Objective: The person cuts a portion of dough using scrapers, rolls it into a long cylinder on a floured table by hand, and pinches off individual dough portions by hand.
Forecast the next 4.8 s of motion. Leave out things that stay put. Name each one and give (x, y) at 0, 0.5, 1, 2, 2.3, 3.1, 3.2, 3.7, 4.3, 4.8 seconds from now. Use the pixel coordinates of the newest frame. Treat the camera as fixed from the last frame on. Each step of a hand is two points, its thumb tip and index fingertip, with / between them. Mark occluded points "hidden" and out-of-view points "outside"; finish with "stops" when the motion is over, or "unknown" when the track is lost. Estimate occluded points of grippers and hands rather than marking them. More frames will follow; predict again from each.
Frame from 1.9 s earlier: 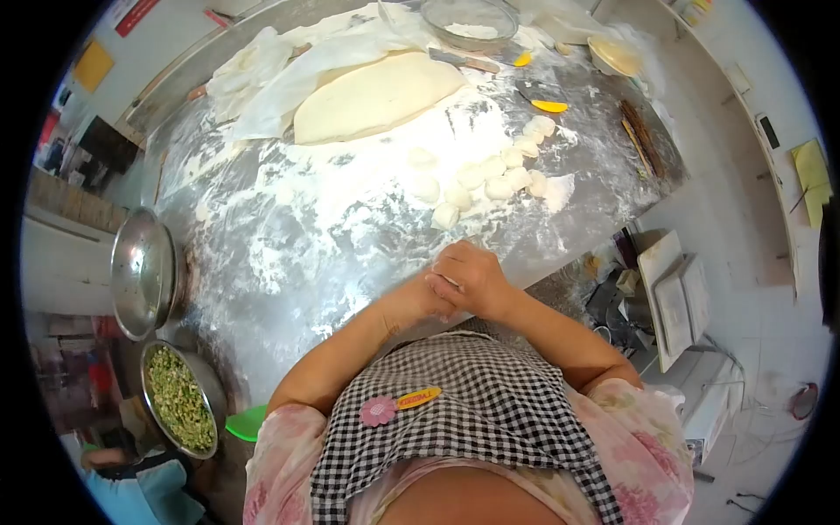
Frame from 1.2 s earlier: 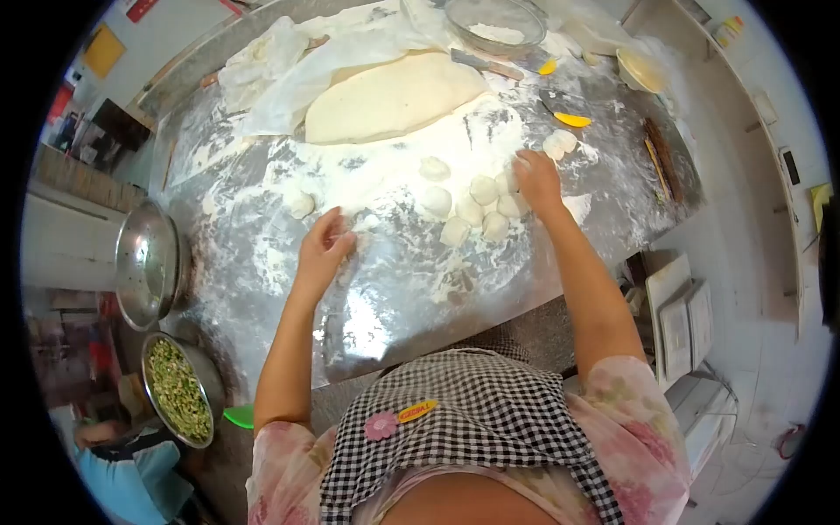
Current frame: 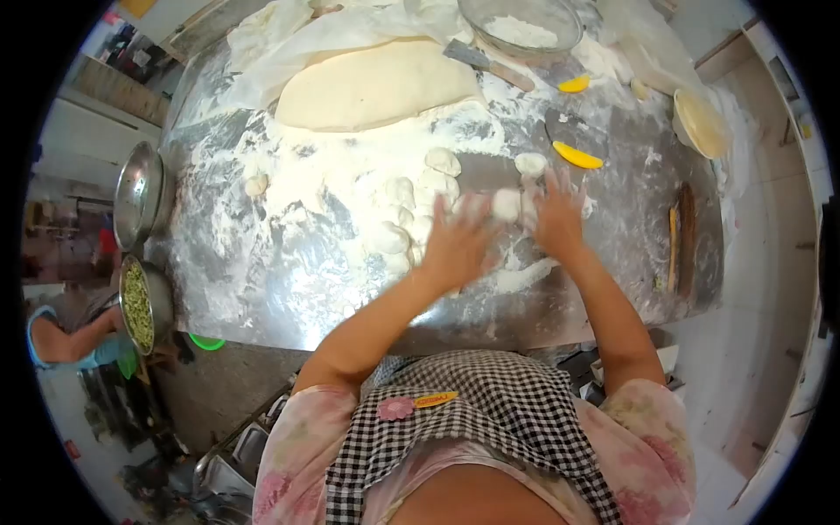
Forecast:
yellow-handled metal dough scraper: (575, 142) (575, 142) (575, 142) (579, 144) (589, 101) (280, 84) (280, 88) (280, 95) (316, 101) (318, 111)
bunch of small dough pieces: (466, 217) (461, 234) (451, 215) (529, 176) stops
left hand: (495, 256)/(497, 214) (457, 278)/(460, 238) (401, 248)/(403, 207) (466, 302)/(489, 269) (347, 176)/(345, 162) (285, 110)/(276, 104) (283, 112)/(274, 105) (288, 117)/(281, 110) (308, 156)/(295, 129) (309, 152)/(311, 134)
right hand: (514, 212)/(521, 179) (477, 229)/(482, 209) (458, 294)/(436, 267) (587, 163)/(587, 144) (599, 112)/(607, 101) (275, 83)/(277, 72) (273, 87)/(274, 75) (276, 100)/(278, 89) (311, 97)/(307, 90) (319, 106)/(314, 100)

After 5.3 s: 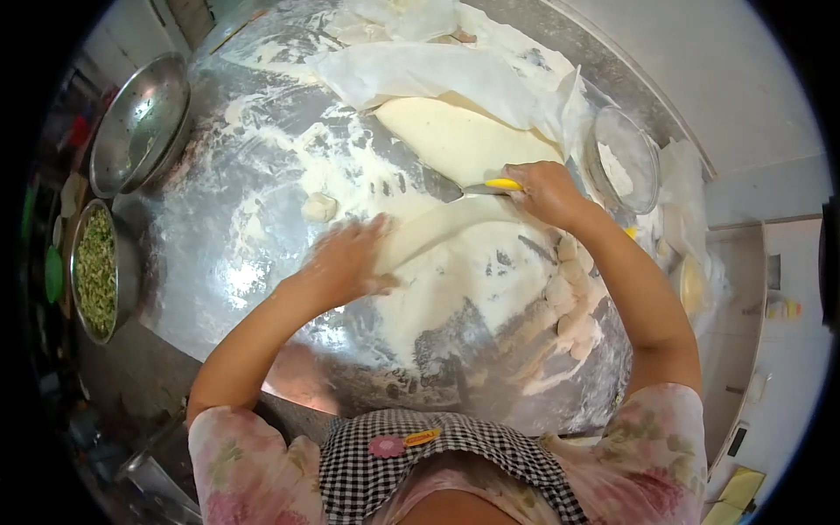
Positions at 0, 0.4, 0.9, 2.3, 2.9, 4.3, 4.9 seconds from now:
yellow-handled metal dough scraper: (492, 188) (476, 188) (526, 197) (528, 210) (609, 156) stops
long dough strip: (446, 223) (475, 210) (494, 257) (498, 275) (465, 284) (405, 379) (424, 341)
left hand: (392, 290)/(383, 223) (463, 234)/(453, 199) (502, 289)/(496, 224) (491, 302)/(503, 252) (459, 309)/(467, 259) (372, 389)/(397, 340) (275, 339)/(281, 304)
right hand: (515, 195)/(506, 182) (501, 182)/(494, 176) (560, 205)/(549, 193) (576, 226)/(566, 212) (550, 251)/(538, 231) (480, 313)/(504, 285) (528, 338)/(544, 314)

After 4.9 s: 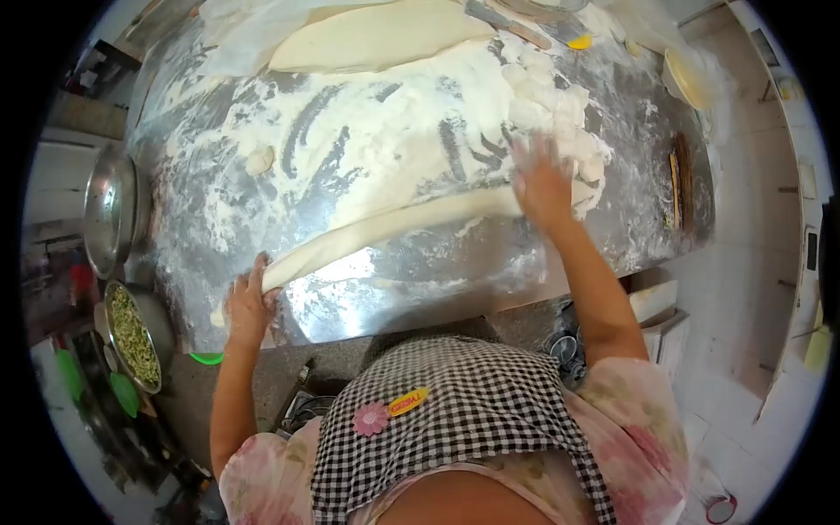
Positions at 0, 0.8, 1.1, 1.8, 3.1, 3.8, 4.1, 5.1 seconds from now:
long dough strip: (400, 220) (426, 262) (381, 229) (436, 225) (394, 266) (384, 278) (376, 273) (336, 279)
left hand: (277, 292)/(264, 256) (425, 298)/(423, 253) (322, 277)/(317, 237) (325, 274)/(301, 235) (548, 255)/(553, 232) (524, 258)/(528, 235) (529, 261)/(537, 235) (462, 254)/(463, 224)
right hand: (515, 172)/(519, 141) (530, 251)/(524, 218) (474, 178)/(481, 140) (552, 188)/(559, 157) (544, 196)/(546, 191) (513, 236)/(514, 225) (527, 179)/(525, 176) (470, 224)/(461, 231)

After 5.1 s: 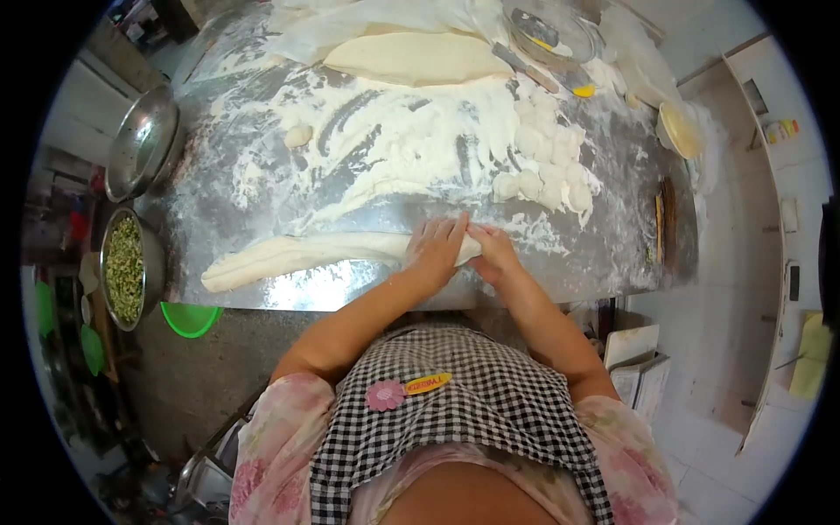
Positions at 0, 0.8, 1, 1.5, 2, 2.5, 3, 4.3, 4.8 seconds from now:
long dough strip: (344, 248) (324, 252) (311, 253) (296, 256) (271, 259) (282, 258) (264, 273) (318, 258) (432, 248)
left hand: (461, 245)/(466, 216) (434, 238)/(438, 215) (431, 248)/(438, 217) (425, 249)/(433, 224) (396, 267)/(405, 241) (378, 251)/(365, 212) (382, 282)/(387, 246) (375, 270)/(365, 237) (412, 260)/(409, 231)
right hand: (471, 220)/(463, 226) (446, 219)/(437, 227) (424, 213)/(426, 212) (436, 184)/(435, 200) (371, 227)/(374, 223) (378, 208)/(370, 213) (359, 168)/(355, 162) (416, 256)/(410, 237) (483, 274)/(489, 242)

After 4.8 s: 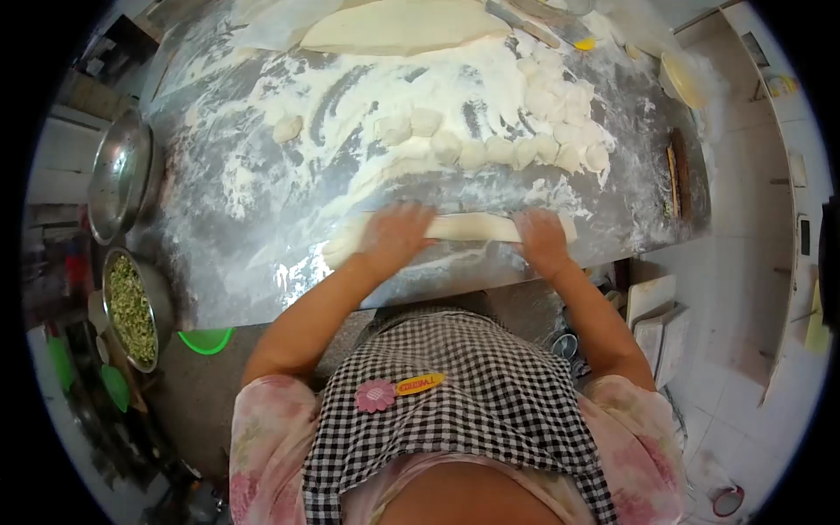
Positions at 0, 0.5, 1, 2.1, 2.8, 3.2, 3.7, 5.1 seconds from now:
long dough strip: (453, 227) (437, 177) (435, 226) (447, 190) (441, 192) (440, 210) (388, 214) (391, 225)
left hand: (435, 244)/(427, 213) (379, 194)/(357, 158) (356, 215)/(321, 181) (510, 208)/(514, 172) (534, 205)/(531, 183) (534, 248)/(544, 228) (496, 229)/(505, 201) (467, 234)/(479, 194)
right hand: (510, 247)/(512, 213) (505, 140)/(536, 117) (522, 217)/(540, 183) (514, 245)/(508, 223) (538, 174)/(539, 169) (537, 153)/(540, 148) (495, 196)/(496, 188) (479, 202)/(471, 203)

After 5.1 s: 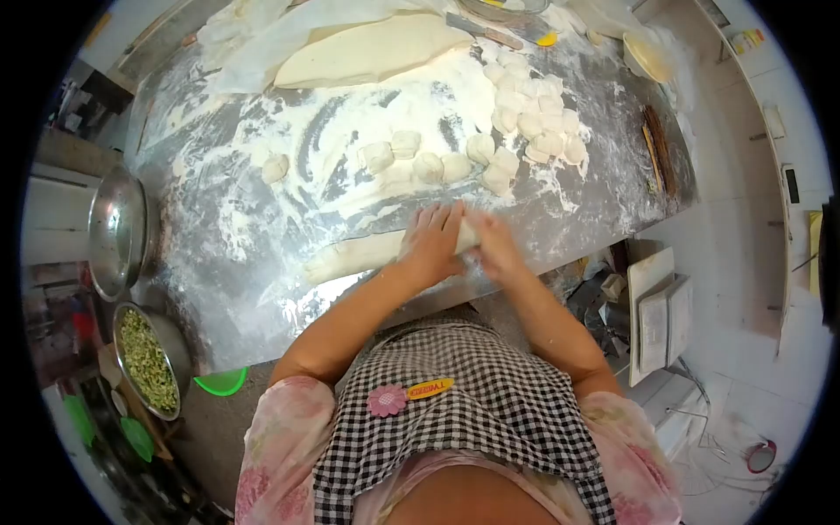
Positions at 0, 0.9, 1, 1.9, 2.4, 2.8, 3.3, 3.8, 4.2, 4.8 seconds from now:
long dough strip: (387, 248) (378, 255) (376, 254) (398, 264) (360, 251) (354, 243) (338, 263) (321, 285) (338, 276) (339, 293)
small dough portion: hidden hidden hidden hidden hidden hidden hidden (356, 249) (359, 178) hidden
left hand: (460, 246)/(466, 207) (445, 252)/(435, 193) (446, 252)/(430, 194) (405, 281)/(395, 228) (378, 271)/(340, 233) (352, 260)/(328, 223) (393, 250)/(384, 218) (377, 279)/(373, 260) (386, 263)/(372, 223) (380, 302)/(381, 271)
right hand: (468, 214)/(460, 215) (452, 220)/(441, 223) (447, 215)/(437, 216) (414, 284)/(403, 246) (362, 275)/(370, 225) (367, 251)/(364, 209) (395, 212)/(386, 215) (346, 246)/(345, 241) (372, 222)/(374, 232) (332, 198)/(335, 189)

